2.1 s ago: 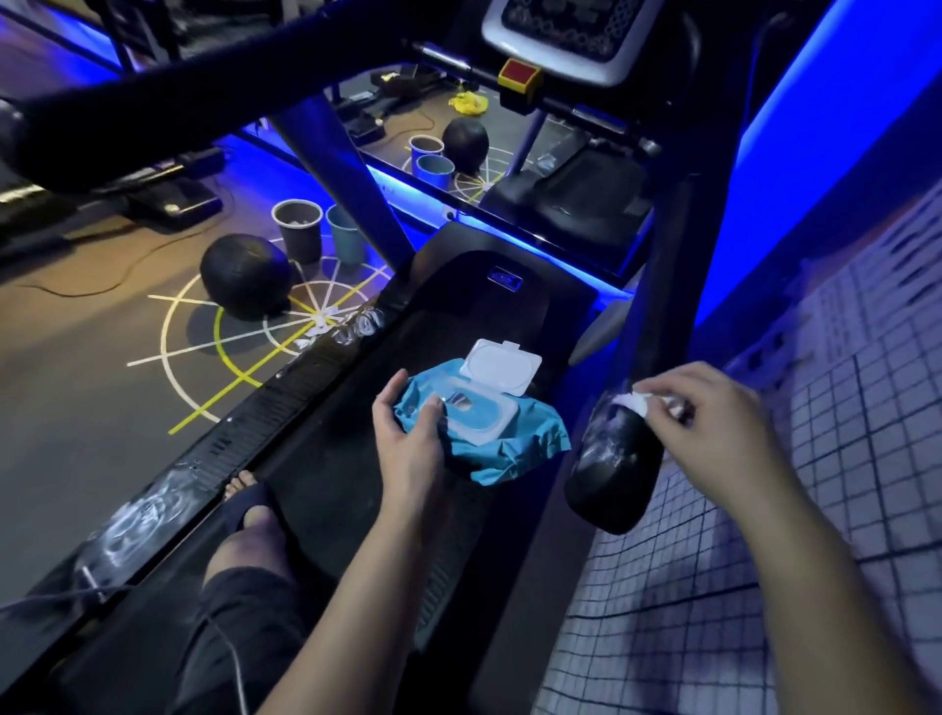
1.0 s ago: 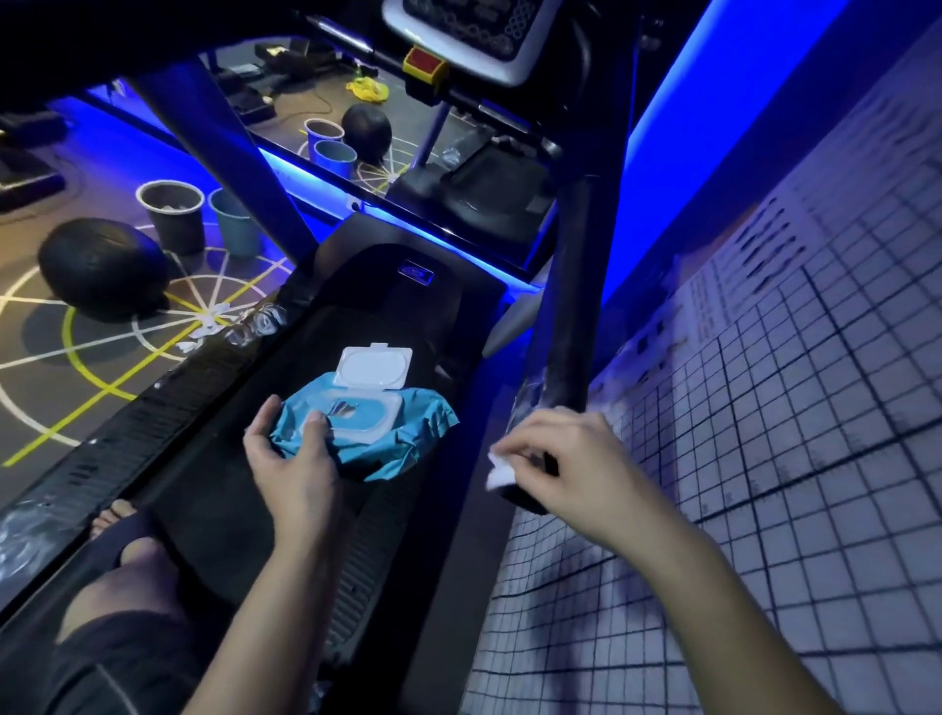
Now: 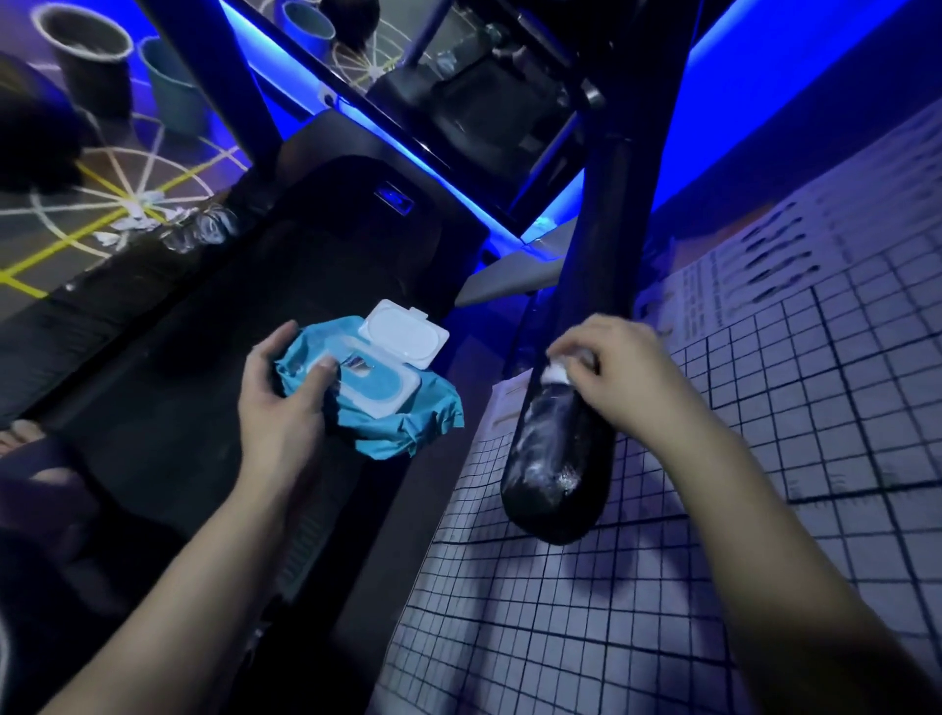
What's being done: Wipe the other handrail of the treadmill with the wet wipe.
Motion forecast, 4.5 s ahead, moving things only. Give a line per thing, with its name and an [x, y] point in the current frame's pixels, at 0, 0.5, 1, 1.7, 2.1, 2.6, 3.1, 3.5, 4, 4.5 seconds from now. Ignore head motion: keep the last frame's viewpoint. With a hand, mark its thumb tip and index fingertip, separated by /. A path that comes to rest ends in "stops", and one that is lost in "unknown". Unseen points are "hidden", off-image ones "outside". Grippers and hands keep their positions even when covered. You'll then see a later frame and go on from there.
teal wet wipe pack with white flip lid: [374, 385] [419, 359] [429, 342] [431, 356] [442, 369] [429, 374] [416, 374] [421, 376] [416, 388] [420, 392]
small crumpled white wipe: [559, 372] [541, 390] [542, 449] [541, 436] [536, 388] [541, 446] [540, 378] [526, 415] [544, 374] [533, 468]
left hand: [330, 353]/[299, 320] [380, 333]/[358, 302] [392, 318]/[369, 285] [388, 334]/[359, 303] [400, 343]/[377, 310] [383, 356]/[359, 326] [371, 356]/[347, 323] [371, 354]/[347, 321] [369, 363]/[345, 332] [376, 366]/[354, 333]
right hand: [567, 355]/[546, 354] [554, 375]/[537, 368] [535, 421]/[512, 428] [549, 413]/[528, 427] [548, 365]/[533, 372] [548, 438]/[527, 439] [552, 362]/[534, 366] [528, 413]/[524, 419] [564, 352]/[539, 356] [531, 456]/[520, 455]

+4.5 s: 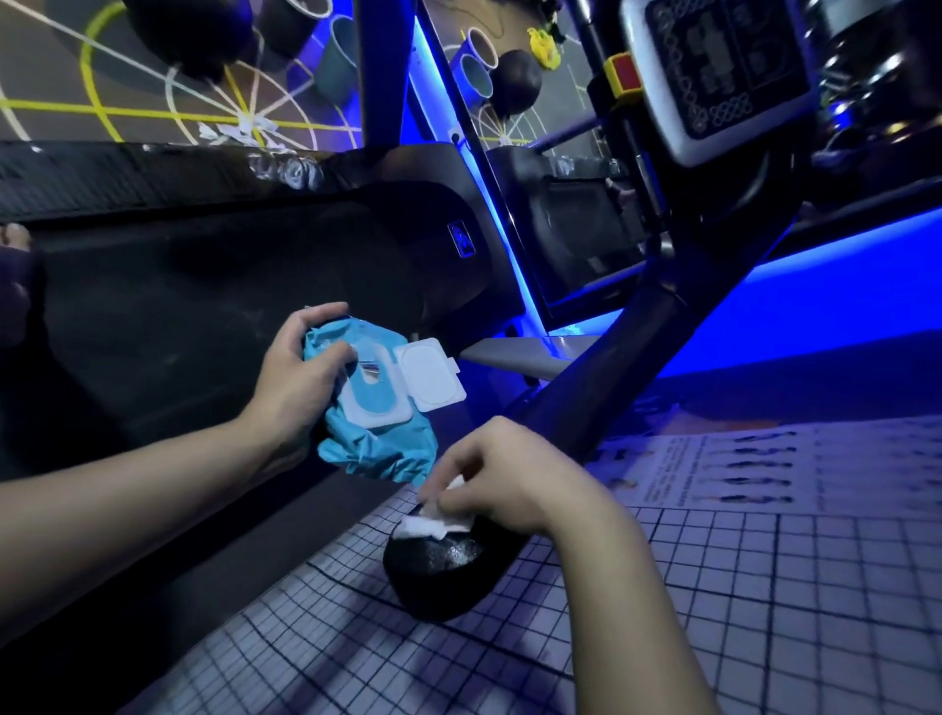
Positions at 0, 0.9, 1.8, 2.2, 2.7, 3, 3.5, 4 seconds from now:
teal wet wipe pack with white flip lid: [375, 395] [372, 381] [366, 377] [350, 362] [360, 359] [351, 358] [337, 371] [301, 397]
small crumpled white wipe: [433, 522] [457, 410] [430, 478] [464, 430] [440, 459] [392, 530] [427, 505] [426, 468]
left hand: [351, 348]/[350, 308] [342, 337]/[338, 298] [338, 333]/[335, 292] [323, 320]/[317, 281] [330, 318]/[327, 275] [318, 318]/[313, 273] [299, 327]/[293, 278] [263, 350]/[260, 301]
right hand: [438, 509]/[428, 502] [454, 422]/[451, 415] [436, 481]/[436, 479] [464, 428]/[466, 438] [444, 455]/[437, 459] [399, 518]/[397, 517] [443, 503]/[423, 501] [426, 461]/[436, 459]

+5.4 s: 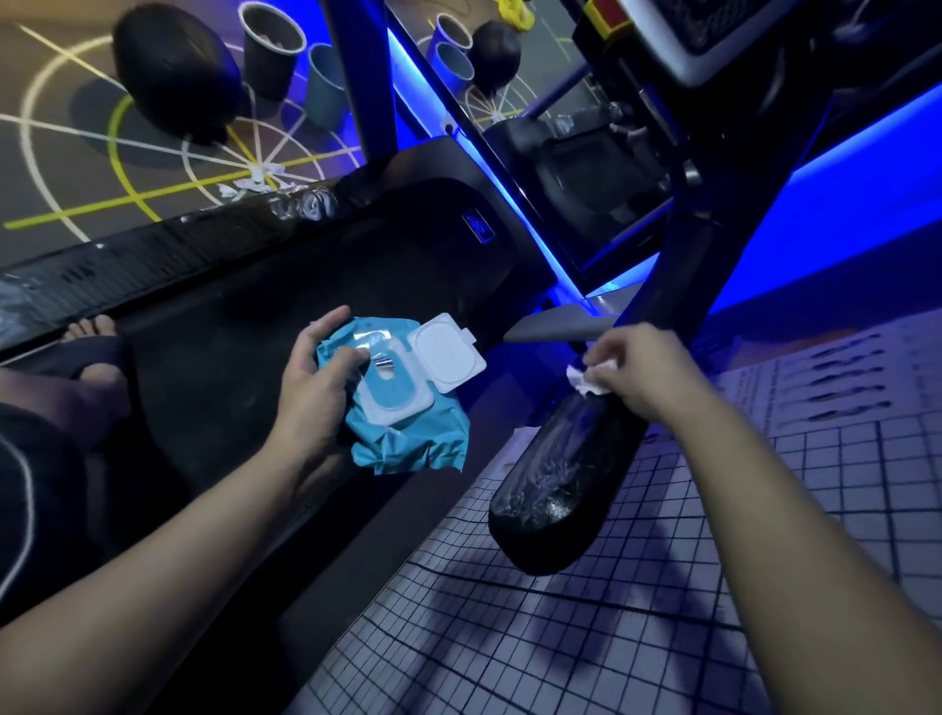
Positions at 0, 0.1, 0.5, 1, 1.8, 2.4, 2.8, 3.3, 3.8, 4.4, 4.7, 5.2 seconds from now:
teal wet wipe pack with white flip lid: [400, 391] [398, 387] [394, 368] [170, 224] [50, 100] [148, 170] [236, 342] [293, 466] [298, 489] [402, 473] [438, 464] [386, 459]
small crumpled white wipe: [589, 379] [566, 394] [520, 382] [328, 223] [220, 72] hidden hidden hidden hidden hidden hidden hidden
large white wet wipe: hidden hidden hidden hidden hidden hidden hidden hidden [395, 504] [607, 418] [587, 413] [451, 361]
left hand: [367, 352]/[358, 313] [365, 347]/[355, 308] [362, 330]/[350, 289] [55, 152]/outside outside [103, 104]/[63, 37] [234, 290]/[237, 232] [310, 409]/[318, 344] [299, 414]/[309, 353] [394, 386]/[407, 333] [421, 385]/[477, 382] [416, 375]/[407, 366]
right hand: [580, 368]/[582, 362] [566, 387]/[569, 390] [519, 379]/[523, 375] [337, 229]/[336, 219] [226, 93]/[246, 89] [223, 138]/[221, 131] [258, 352]/[251, 327] [322, 449]/[316, 455] [449, 505]/[445, 507] [834, 433]/[760, 402] [749, 387]/[681, 363] [430, 327]/[478, 292]

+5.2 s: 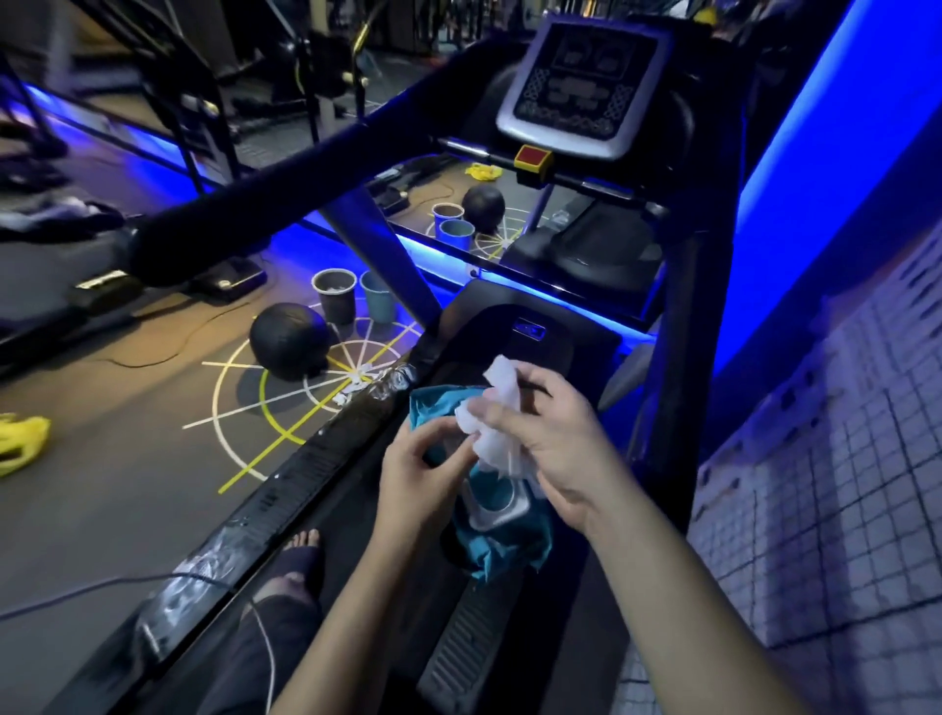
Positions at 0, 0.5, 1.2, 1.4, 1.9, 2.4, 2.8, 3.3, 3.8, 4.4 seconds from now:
teal wet wipe pack with white flip lid: [489, 497] [440, 469] [477, 487] [487, 491] [467, 507] [462, 479] [477, 467] [497, 443] [476, 443] [474, 451]
large white wet wipe: [497, 417] [483, 411] [532, 340] [545, 338] [596, 308] [653, 337] [661, 362] [645, 406] [634, 399] [612, 402]
torn piece of white wet wipe: hidden hidden hidden hidden hidden [462, 414] [473, 413] [497, 392] [479, 401] [475, 408]
left hand: [483, 436]/[477, 435] [422, 413]/[424, 419] [483, 440]/[474, 447] [507, 454]/[491, 445] [472, 460]/[470, 464] [439, 429]/[438, 423] [461, 413]/[455, 411] [479, 401]/[476, 392] [467, 409]/[463, 399] [458, 418]/[453, 407]
right hand: [468, 399]/[496, 372] [531, 396]/[517, 375] [579, 280]/[555, 280] [594, 265]/[572, 261] [676, 264]/[669, 253] [697, 273]/[674, 279] [658, 332]/[659, 340] [646, 378]/[640, 385] [628, 391]/[642, 413] [613, 394]/[609, 425]

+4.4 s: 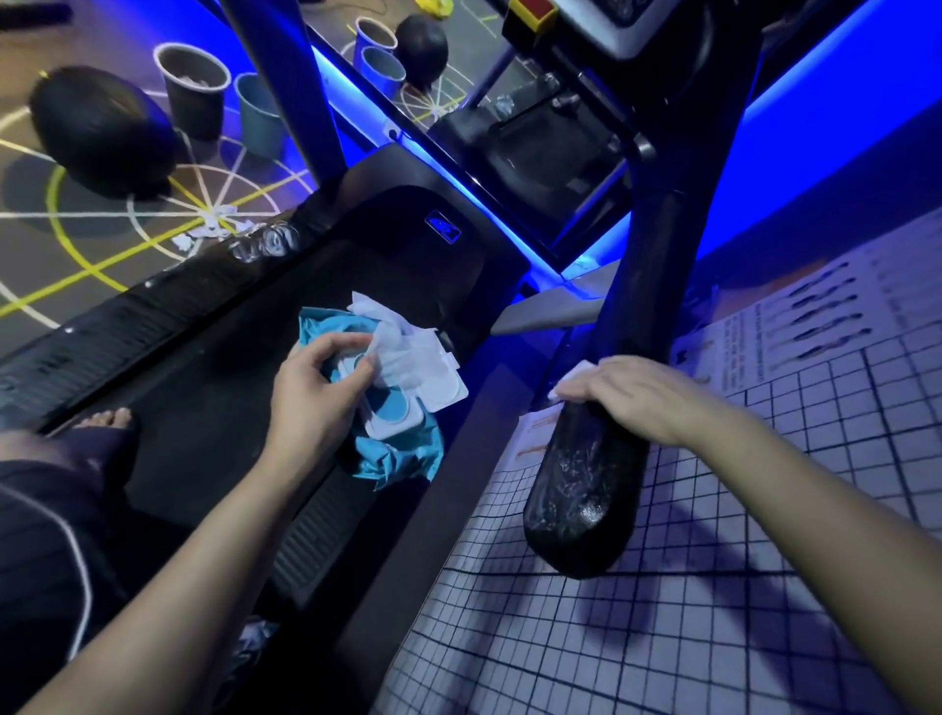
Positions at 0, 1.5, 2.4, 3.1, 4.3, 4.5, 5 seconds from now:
teal wet wipe pack with white flip lid: [387, 402] [427, 442] [436, 434] [433, 390] [415, 436] [411, 435] [419, 451]
large white wet wipe: [571, 382] [529, 520] [550, 457] [537, 382] [507, 563] [537, 420] [513, 523]
torn piece of white wet wipe: [400, 346] [444, 386] [445, 377] [452, 344] [422, 381] [415, 382] [426, 396]
left hand: [373, 354]/[371, 338] [421, 388]/[418, 372] [425, 383]/[424, 374] [431, 351]/[434, 341] [408, 385]/[405, 377] [401, 385]/[397, 380] [406, 402]/[405, 393]
right hand: [584, 380]/[554, 401] [529, 573]/[506, 558] [542, 471]/[536, 473] [547, 377]/[539, 381] [499, 526]/[481, 535] [544, 400]/[528, 399] [517, 501]/[505, 512]

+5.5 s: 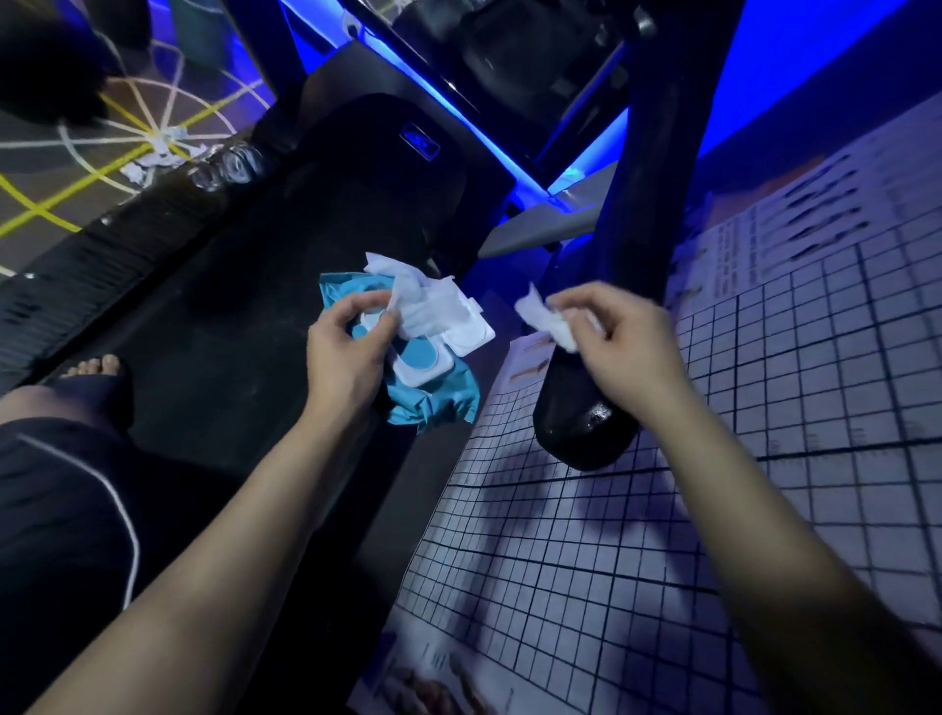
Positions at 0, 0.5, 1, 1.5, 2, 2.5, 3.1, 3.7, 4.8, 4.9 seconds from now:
teal wet wipe pack with white flip lid: [414, 354] [433, 353] [431, 414] [451, 385] [385, 441] [327, 453] [419, 388] [369, 391] [401, 349] [393, 352]
large white wet wipe: [549, 320] [563, 304] [574, 389] [578, 343] [583, 388] [588, 439] [546, 447] [508, 455] [562, 296] [548, 323]
torn piece of white wet wipe: [419, 298] [437, 294] [426, 348] [446, 317] [375, 370] [320, 380] [405, 329] [354, 324] [391, 296] [385, 300]
left hand: [400, 303]/[398, 296] [413, 308]/[414, 298] [404, 368]/[401, 356] [430, 337]/[426, 327] [368, 382]/[360, 370] [299, 396]/[300, 373] [391, 345]/[388, 328] [348, 347]/[352, 327] [387, 311]/[376, 289] [378, 316]/[371, 293]
right hand: [577, 313]/[552, 304] [609, 308]/[578, 278] [598, 366]/[592, 388] [617, 331]/[590, 317] [548, 427]/[546, 445] [629, 437]/[599, 394] [552, 433]/[519, 412] [525, 432]/[495, 404] [567, 299]/[551, 288] [559, 329]/[540, 321]

